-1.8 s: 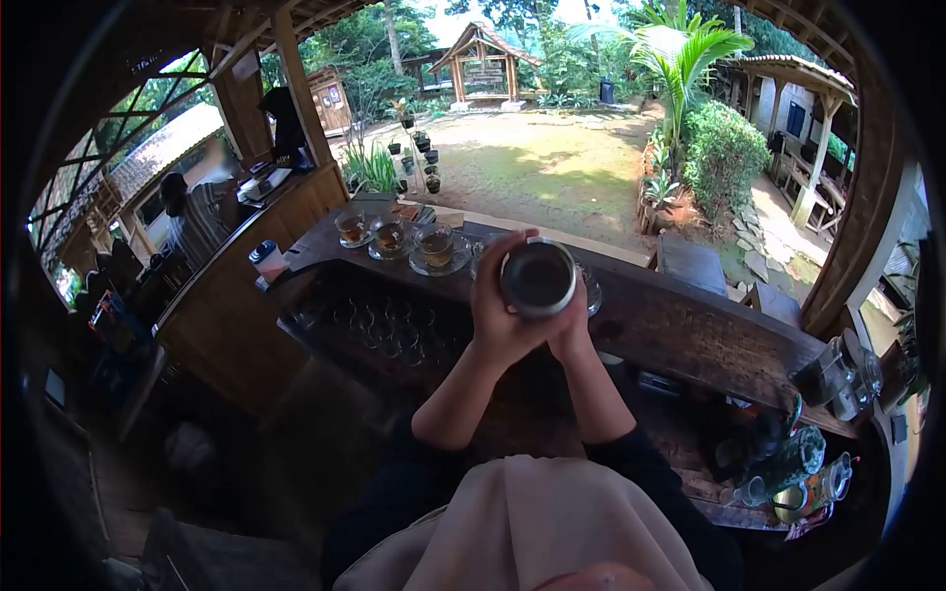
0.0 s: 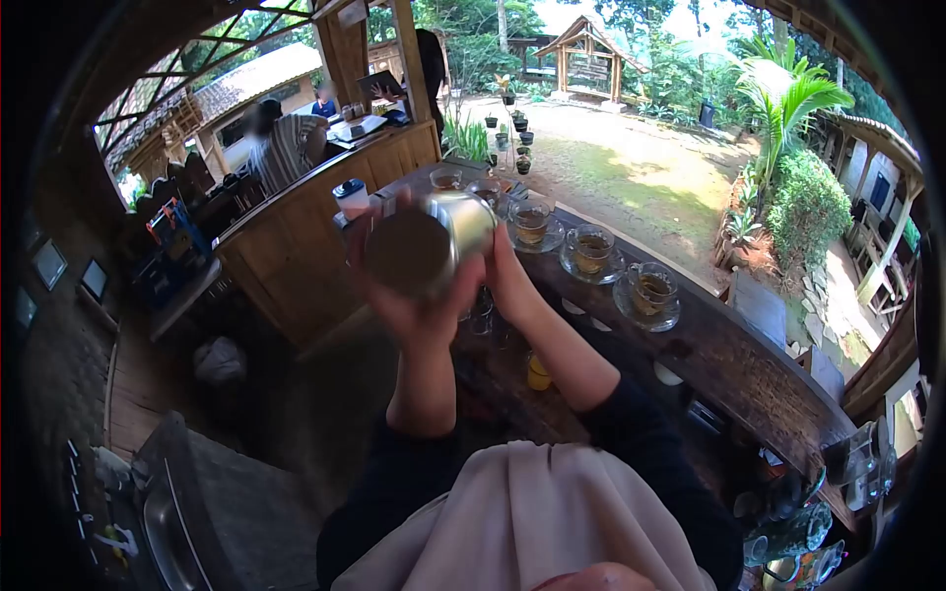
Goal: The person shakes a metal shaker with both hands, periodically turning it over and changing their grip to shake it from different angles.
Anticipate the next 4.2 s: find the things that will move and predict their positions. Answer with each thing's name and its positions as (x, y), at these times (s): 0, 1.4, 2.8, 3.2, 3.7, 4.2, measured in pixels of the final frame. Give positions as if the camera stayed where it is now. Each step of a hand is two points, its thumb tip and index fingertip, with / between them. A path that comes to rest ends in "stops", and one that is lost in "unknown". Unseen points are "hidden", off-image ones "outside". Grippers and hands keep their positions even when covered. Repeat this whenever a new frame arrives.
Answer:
stainless steel cocktail shaker: (432, 241) (578, 279) (865, 440) hidden hidden hidden
left hand: (449, 290)/(357, 247) (625, 325)/(548, 254) (839, 377)/(872, 401) unknown
right hand: (503, 237)/(459, 216) (629, 295)/(589, 262) (853, 496)/(900, 443) unknown

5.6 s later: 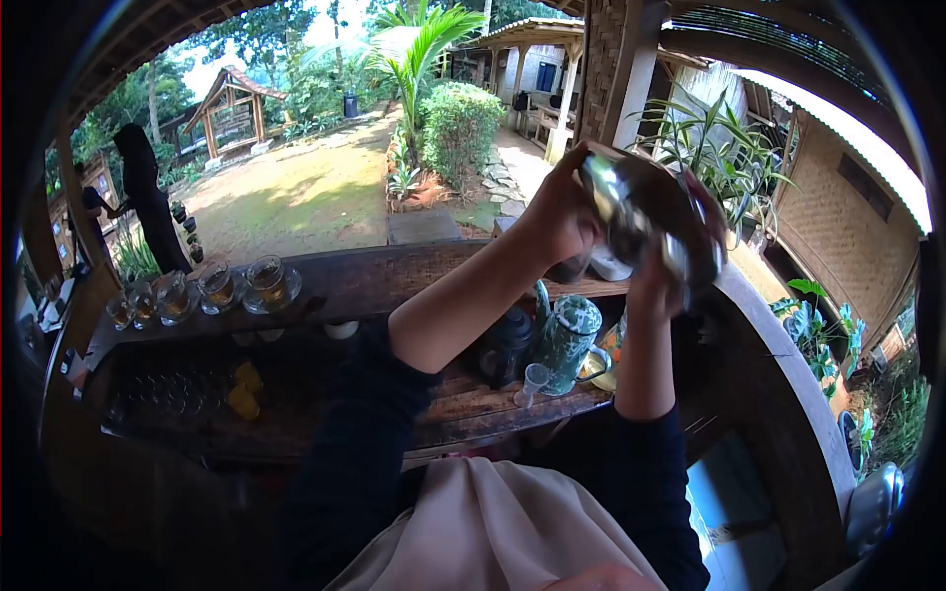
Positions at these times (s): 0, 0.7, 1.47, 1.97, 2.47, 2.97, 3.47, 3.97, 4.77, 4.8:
stainless steel cocktail shaker: (640, 214) (360, 299) (221, 292) (187, 300) (185, 298) (223, 280) (322, 245) (547, 276) (672, 177) (682, 192)
left hand: (578, 148)/(622, 168) (341, 220)/(408, 212) (228, 267)/(251, 248) (193, 298)/(207, 282) (183, 310)/(202, 290) (218, 280)/(240, 271) (304, 194)/(340, 185) (482, 153)/(543, 170) (593, 143)/(616, 161) (604, 139)/(626, 158)
right hand: (650, 250)/(699, 213) (343, 370)/(323, 349) (197, 309)/(190, 283) (165, 313)/(161, 280) (164, 319)/(158, 290) (200, 297)/(200, 253) (284, 285)/(289, 203) (553, 332)/(618, 292) (699, 224)/(744, 175) (700, 246)/(756, 196)

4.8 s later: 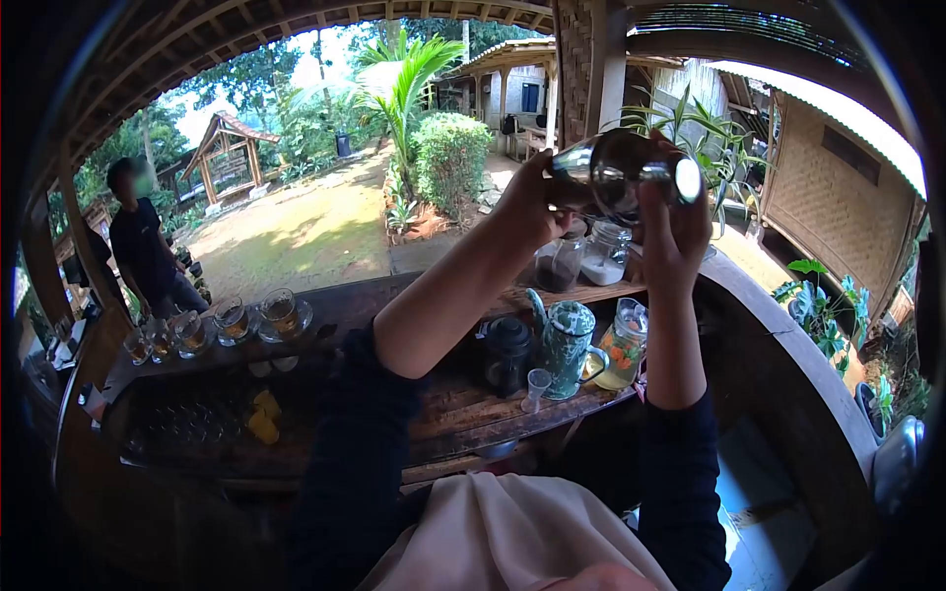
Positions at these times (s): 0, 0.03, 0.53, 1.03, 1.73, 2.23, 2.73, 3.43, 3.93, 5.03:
stainless steel cocktail shaker: (621, 173) (628, 183) (619, 199) (608, 237) (625, 228) (628, 218) (623, 196) (508, 334) (377, 335) (206, 357)
left hand: (555, 156)/(579, 169) (562, 151)/(585, 165) (569, 147)/(591, 154) (563, 142)/(601, 154) (565, 141)/(590, 153) (577, 152)/(602, 162) (570, 151)/(594, 165) (458, 235)/(504, 219) (334, 264)/(379, 236) (181, 323)/(203, 294)
right hand: (635, 205)/(673, 156) (635, 221)/(680, 170) (616, 230)/(657, 184) (592, 299)/(646, 256) (610, 259)/(653, 222) (611, 270)/(668, 213) (643, 229)/(685, 186) (510, 393)/(519, 388) (383, 416)/(371, 410) (215, 406)/(205, 407)

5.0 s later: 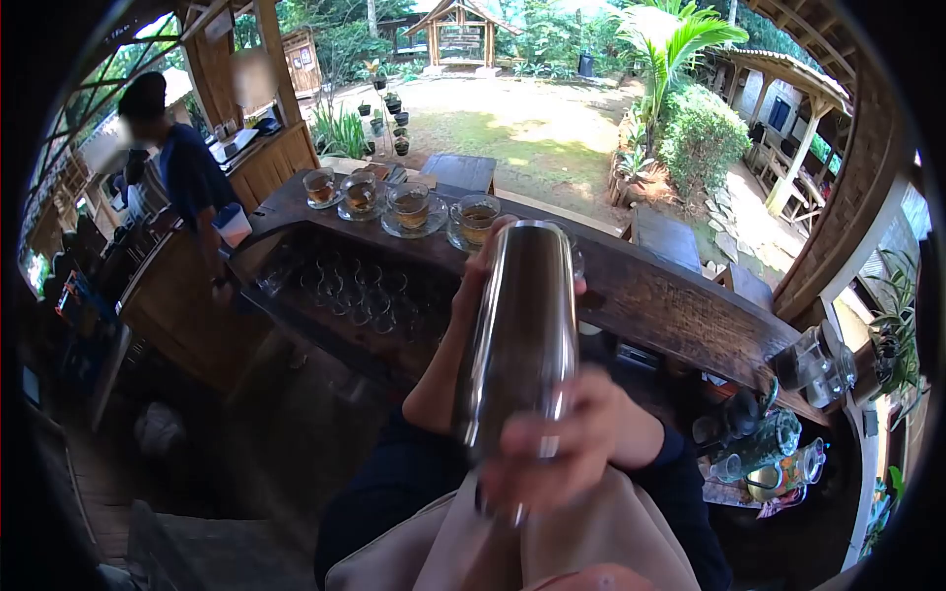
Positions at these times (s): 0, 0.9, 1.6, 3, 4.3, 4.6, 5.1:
stainless steel cocktail shaker: (519, 355) (460, 330) (522, 271) (889, 407) hidden hidden hidden
left hand: (464, 251)/(532, 235) (421, 237)/(479, 214) (489, 262)/(521, 256) (893, 338)/(897, 340) unknown
right hand: (512, 443)/(504, 451) (458, 385)/(444, 391) (517, 302)/(526, 259) unknown

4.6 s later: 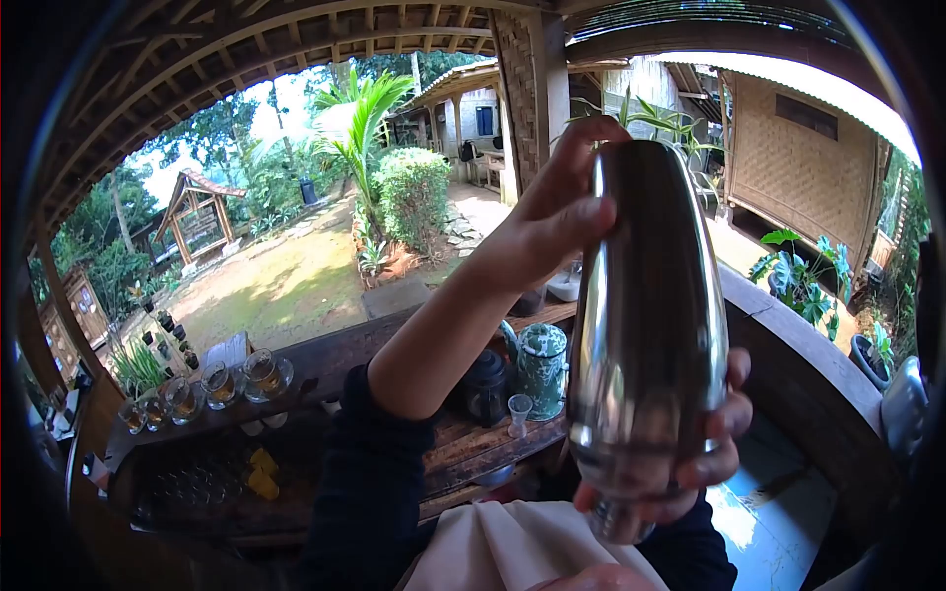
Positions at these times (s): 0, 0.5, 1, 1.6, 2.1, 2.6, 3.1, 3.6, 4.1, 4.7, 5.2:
stainless steel cocktail shaker: (646, 332) (617, 343) (631, 310) (598, 204) (525, 229) (396, 285) (293, 357) (238, 395) (189, 413) (150, 438) (147, 439)
left hand: (602, 167)/(619, 138) (570, 190)/(600, 171) (572, 167)/(600, 154) (563, 163)/(589, 166) (497, 198)/(514, 187) (371, 248)/(405, 238) (270, 317)/(290, 311) (224, 353)/(246, 345) (184, 370)/(199, 358) (134, 408)/(137, 379) (124, 396)/(137, 372)
right hand: (563, 444)/(671, 461) (585, 424)/(641, 431) (591, 409)/(672, 397) (592, 244)/(630, 188) (518, 275)/(548, 218) (394, 340)/(387, 285) (299, 394)/(279, 367) (229, 422)/(208, 403) (182, 441)/(164, 422) (171, 478)/(156, 483) (158, 474)/(148, 472)

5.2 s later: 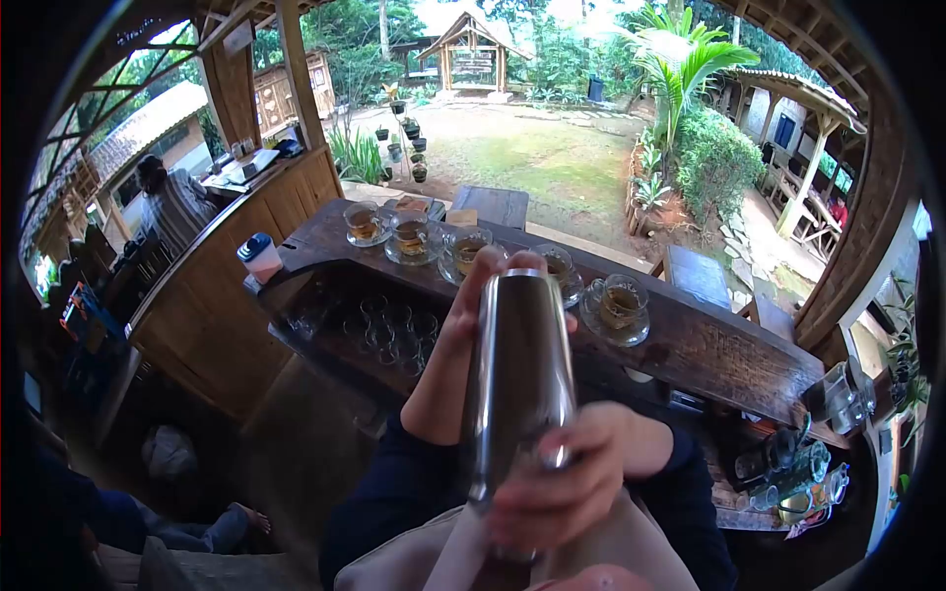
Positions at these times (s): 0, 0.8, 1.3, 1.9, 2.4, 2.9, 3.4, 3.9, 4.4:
stainless steel cocktail shaker: (519, 399) (530, 368) (560, 381) (554, 371) (554, 331) (548, 311) (551, 341) (626, 318) (812, 338)
left hand: (472, 272)/(531, 249) (490, 279)/(523, 256) (517, 275)/(569, 275) (521, 284)/(556, 266) (504, 269)/(545, 262) (520, 263)/(559, 257) (522, 255)/(559, 256) (573, 250)/(611, 257) (789, 282)/(800, 276)
right hand: (507, 465)/(499, 468) (519, 439)/(515, 447) (563, 428)/(574, 411) (545, 409)/(543, 390) (551, 381)/(569, 354) (546, 343)/(568, 314) (544, 386)/(542, 360) (626, 332)/(653, 290) (822, 360)/(854, 332)

